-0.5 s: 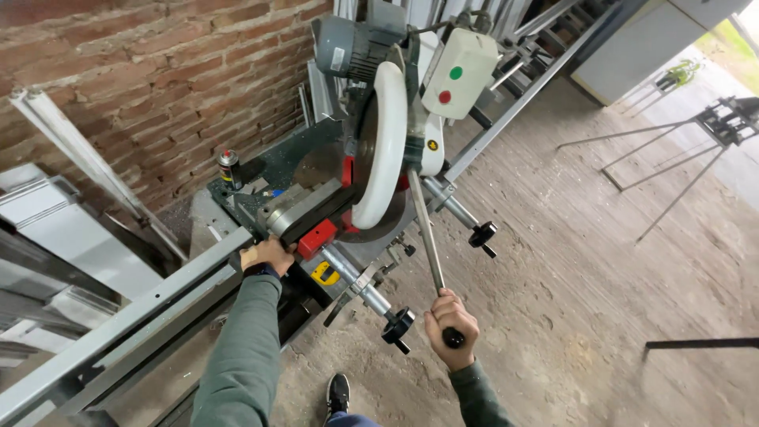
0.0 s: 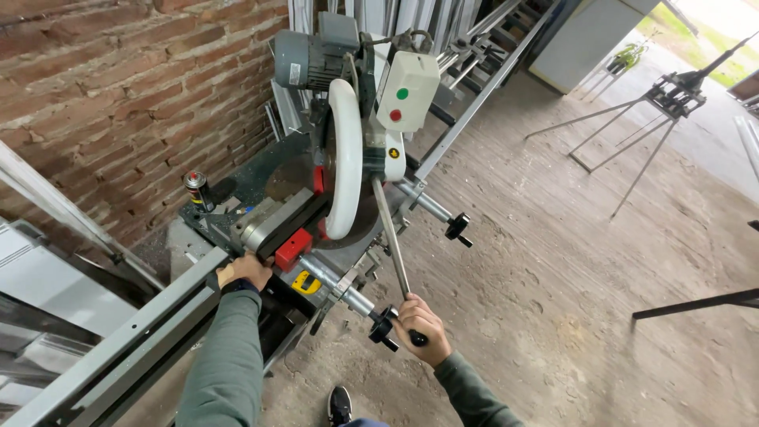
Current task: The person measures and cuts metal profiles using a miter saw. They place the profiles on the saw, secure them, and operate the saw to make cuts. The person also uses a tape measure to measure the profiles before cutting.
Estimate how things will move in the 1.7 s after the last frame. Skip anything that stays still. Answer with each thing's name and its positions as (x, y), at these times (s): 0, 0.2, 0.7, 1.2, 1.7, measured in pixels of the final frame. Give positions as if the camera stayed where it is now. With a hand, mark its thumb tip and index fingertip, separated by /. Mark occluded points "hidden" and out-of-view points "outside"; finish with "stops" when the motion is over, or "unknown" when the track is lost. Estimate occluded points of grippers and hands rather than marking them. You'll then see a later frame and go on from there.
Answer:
miter saw head with white blade guard and lever handle: (357, 136) (356, 143) (357, 77) (356, 69) (356, 69)
left hand: (271, 257)/(252, 260) (270, 258)/(250, 260) (272, 260)/(253, 263) (268, 261)/(250, 264) (261, 272)/(241, 274)
right hand: (393, 321)/(405, 328) (390, 330)/(397, 332) outside/(494, 2) (429, 151)/(426, 141) (387, 353)/(392, 341)

